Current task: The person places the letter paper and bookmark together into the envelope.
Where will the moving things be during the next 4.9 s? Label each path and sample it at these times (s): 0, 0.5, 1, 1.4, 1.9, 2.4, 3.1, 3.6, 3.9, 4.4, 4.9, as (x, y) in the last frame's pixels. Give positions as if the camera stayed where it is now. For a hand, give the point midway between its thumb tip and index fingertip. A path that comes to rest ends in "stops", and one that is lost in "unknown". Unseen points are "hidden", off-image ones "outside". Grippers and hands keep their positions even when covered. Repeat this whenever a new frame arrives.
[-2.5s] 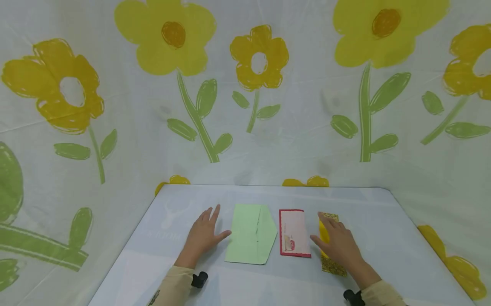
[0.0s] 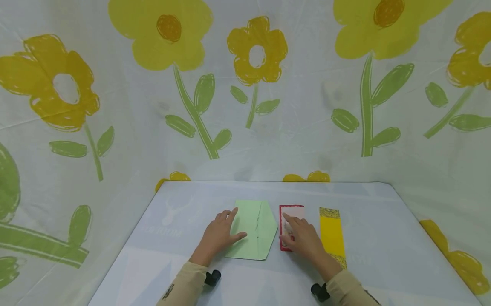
left hand: (240, 223) (244, 223) (249, 223) (252, 223) (254, 224) (254, 224) (255, 225) (256, 225) (258, 227) (261, 231) (260, 231)
right hand: (281, 227) (277, 229) (273, 229) (272, 229) (271, 231) stops

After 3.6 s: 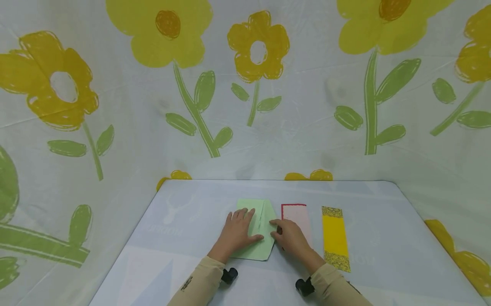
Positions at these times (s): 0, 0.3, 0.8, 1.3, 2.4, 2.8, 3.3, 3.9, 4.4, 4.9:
left hand: (257, 225) (260, 226) (263, 230) stops
right hand: (269, 230) (269, 230) (270, 231) (270, 231) (272, 232) (272, 231) (274, 231) (277, 231) (280, 228) (287, 225)

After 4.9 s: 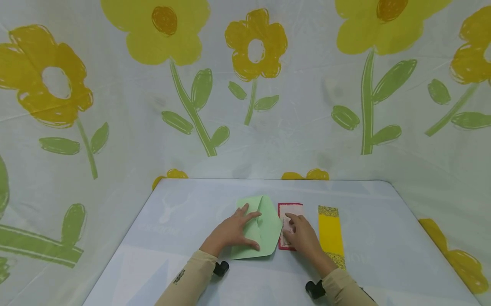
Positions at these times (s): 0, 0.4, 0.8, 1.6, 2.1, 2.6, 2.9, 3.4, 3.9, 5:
right hand: (283, 224) (288, 224) (294, 222) (299, 222) (301, 220) (299, 222) (298, 223) (297, 225) (296, 225) (299, 222)

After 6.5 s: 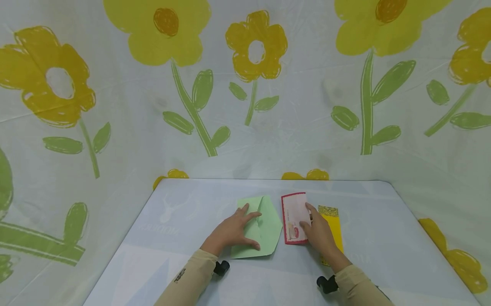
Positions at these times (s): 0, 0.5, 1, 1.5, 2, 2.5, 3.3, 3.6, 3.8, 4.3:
red-bordered letter paper: (295, 218) (296, 217) (295, 216) (295, 214) (294, 213) (292, 212) (289, 213) (287, 214) (285, 214) (281, 215)
right hand: (303, 214) (303, 213) (304, 211) (303, 210) (302, 208) (301, 208) (297, 209) (295, 209) (293, 209) (289, 211)

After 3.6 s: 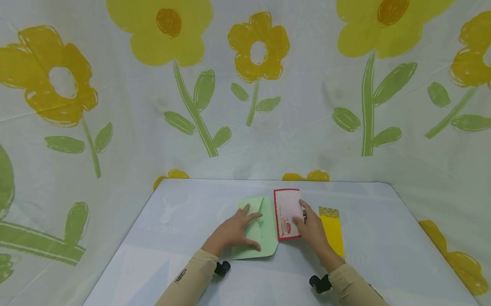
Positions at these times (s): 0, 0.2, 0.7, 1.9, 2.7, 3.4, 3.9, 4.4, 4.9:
red-bordered letter paper: (288, 215) (286, 215) (282, 216) (277, 221) (274, 224) (272, 224) (270, 225) stops
right hand: (296, 210) (294, 210) (290, 212) (284, 216) (279, 219) (276, 222) (275, 221) (275, 223) (270, 224)

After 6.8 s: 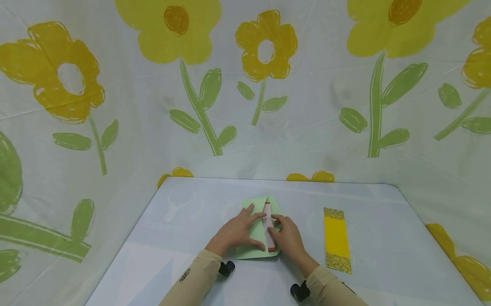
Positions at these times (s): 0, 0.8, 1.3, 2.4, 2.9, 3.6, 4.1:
right hand: (269, 224) (266, 224) (265, 225) (276, 224) (281, 223) (289, 222) (297, 223)

